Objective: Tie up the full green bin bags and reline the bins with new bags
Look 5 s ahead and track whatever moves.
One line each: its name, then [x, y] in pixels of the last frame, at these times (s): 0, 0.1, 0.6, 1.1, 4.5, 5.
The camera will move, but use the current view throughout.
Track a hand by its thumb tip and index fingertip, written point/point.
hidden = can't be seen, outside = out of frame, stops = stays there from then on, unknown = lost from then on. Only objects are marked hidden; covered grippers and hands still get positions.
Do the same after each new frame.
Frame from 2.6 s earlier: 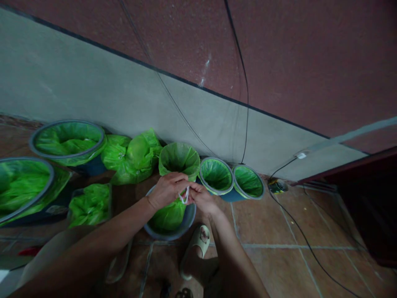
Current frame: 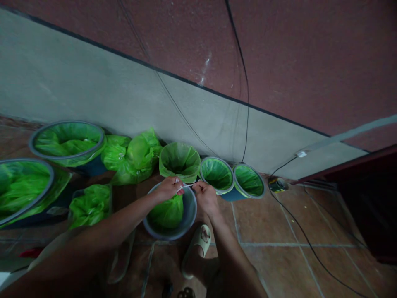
full green drawstring bin bag: [167, 210] [168, 210] [168, 211] [170, 212] [160, 185] [126, 144]
left hand: [184, 184]/[184, 189] [184, 183]/[183, 188] [183, 188]/[185, 188] [180, 188]/[190, 186] [103, 148]/[110, 149] unknown
right hand: [195, 185]/[192, 191] [196, 185]/[193, 191] [189, 200]/[186, 207] [190, 189]/[185, 186] [173, 163]/[173, 162] [141, 132]/[145, 132]

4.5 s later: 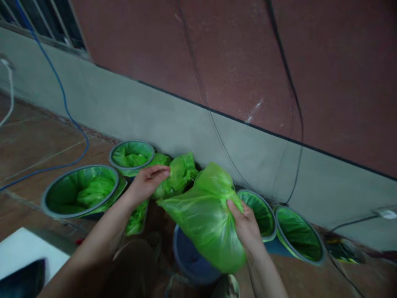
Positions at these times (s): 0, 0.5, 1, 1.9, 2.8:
full green drawstring bin bag: [208, 217] [174, 165] [168, 175] [163, 188] [164, 192]
right hand: [227, 199]/[222, 195] [189, 157]/[191, 157] [170, 171]/[178, 162] [175, 191]/[176, 183] [177, 241]/[173, 241]

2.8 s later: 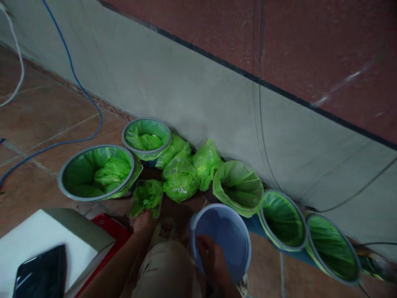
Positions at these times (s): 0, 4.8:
left hand: [158, 218]/[152, 214] [119, 292]/[127, 277]

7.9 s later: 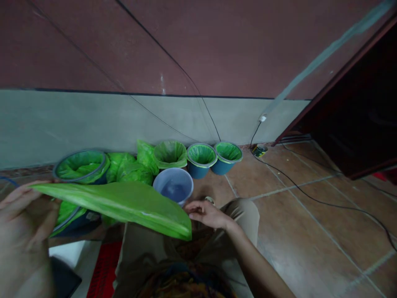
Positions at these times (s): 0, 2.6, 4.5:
empty green bin bag: [124, 204] [157, 195] [153, 191]
right hand: [189, 216]/[185, 210] [168, 247]/[162, 248] [208, 169]/[205, 158]

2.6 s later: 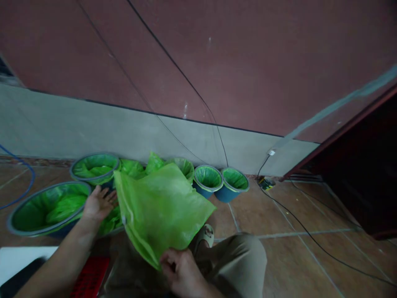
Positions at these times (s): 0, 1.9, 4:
empty green bin bag: [163, 211] [161, 206] [144, 244]
right hand: [164, 274]/[157, 274] [218, 195]/[216, 183] [201, 222]/[200, 215]

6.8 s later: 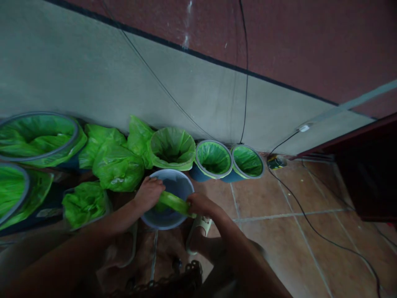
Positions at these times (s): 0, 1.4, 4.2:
left hand: [161, 193]/[164, 196] [156, 181]/[155, 184] [156, 182]/[157, 182]

